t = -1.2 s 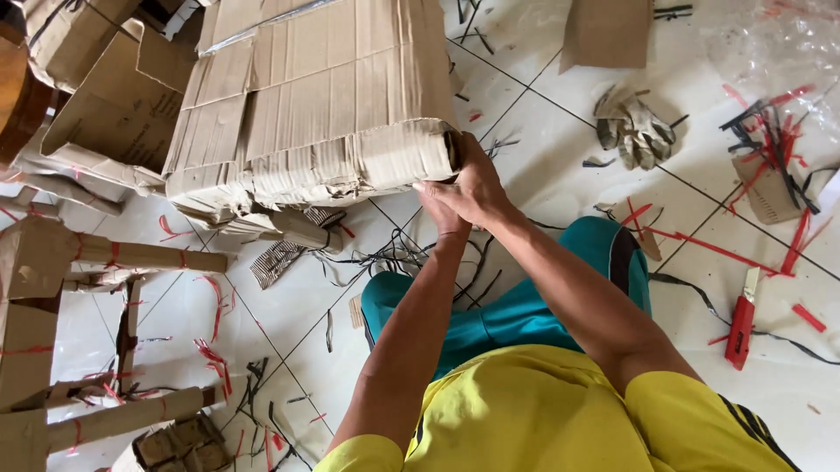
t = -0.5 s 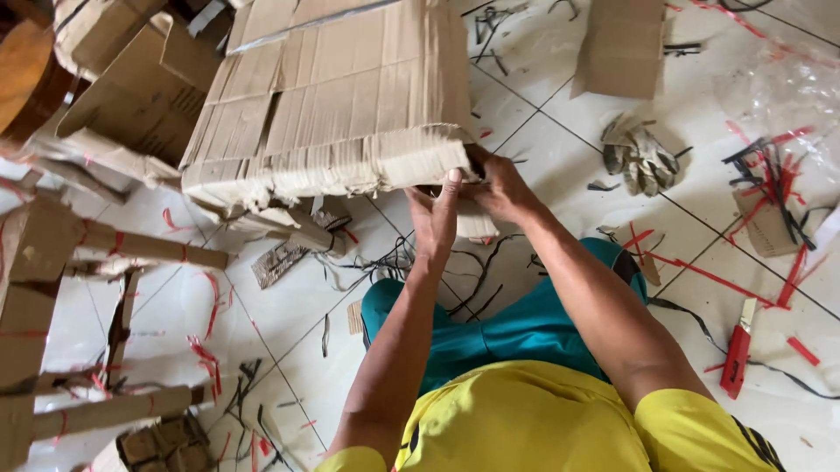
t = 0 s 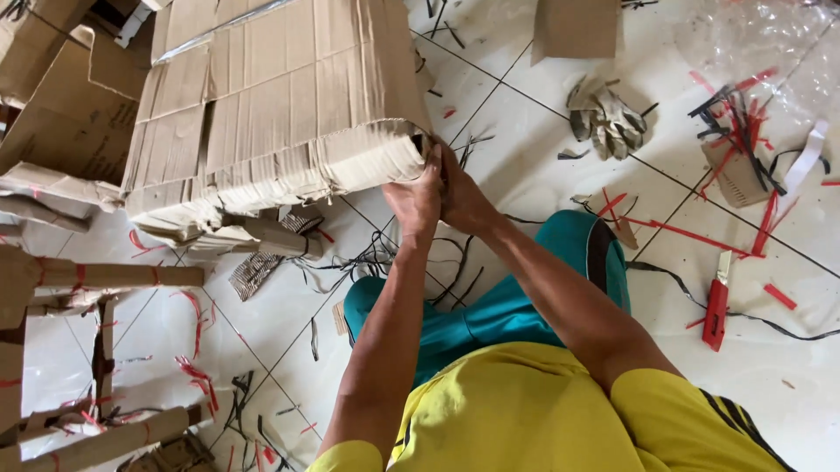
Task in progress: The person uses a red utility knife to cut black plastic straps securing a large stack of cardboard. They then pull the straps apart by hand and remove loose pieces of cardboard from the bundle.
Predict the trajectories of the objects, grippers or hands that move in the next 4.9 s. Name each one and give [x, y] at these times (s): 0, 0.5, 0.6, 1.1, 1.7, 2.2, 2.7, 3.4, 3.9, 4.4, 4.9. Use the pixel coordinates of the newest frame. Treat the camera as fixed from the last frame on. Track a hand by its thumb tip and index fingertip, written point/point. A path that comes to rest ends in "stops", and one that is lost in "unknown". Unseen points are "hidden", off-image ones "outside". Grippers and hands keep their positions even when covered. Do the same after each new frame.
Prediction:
red utility knife: [717, 307] [717, 307] [717, 307] [717, 307] [717, 307] [775, 244] outside stops
long black plastic strap: [676, 281] [676, 281] [676, 281] [676, 281] [676, 281] [761, 219] [766, 259] [674, 183] [650, 167] [713, 231] [690, 218]
large cardboard-wrapped bundle: [278, 111] [276, 124] [299, 117] [329, 115] [341, 128] [354, 102] [330, 121] [290, 112] [311, 117] [319, 135] [304, 137]
left hand: [444, 153]/[416, 147] [451, 192]/[421, 173] [435, 188]/[412, 164] [433, 171]/[420, 159] [430, 173]/[417, 167] [453, 159]/[445, 150] [462, 153]/[450, 139] [458, 158]/[443, 144] [462, 156]/[454, 144] [468, 143]/[457, 136] [465, 145]/[459, 143]
right hand: [429, 205]/[424, 141] [425, 201]/[416, 147] [432, 192]/[431, 145] [480, 230]/[478, 196] [654, 304]/[668, 283] outside outside [492, 208]/[479, 195] [704, 177]/[685, 176] [825, 232]/[839, 196] [495, 223]/[490, 205]

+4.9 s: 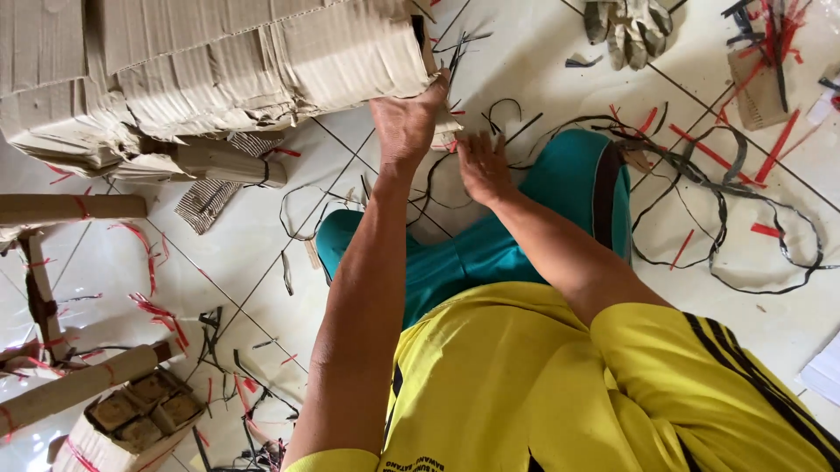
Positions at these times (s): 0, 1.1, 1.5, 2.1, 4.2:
long black plastic strap: [709, 186] [705, 183] [713, 189] [695, 206] [732, 194]
large cardboard-wrapped bundle: [223, 68] [258, 52] [242, 46] [305, 30] [246, 31]
left hand: [443, 80]/[436, 76] [446, 77]/[430, 67] [439, 92]/[412, 79] [445, 97]/[429, 77] [445, 106]/[420, 74]
right hand: [474, 164]/[469, 143] [765, 192]/[789, 172] [509, 159]/[498, 140] [688, 164]/[694, 144] outside

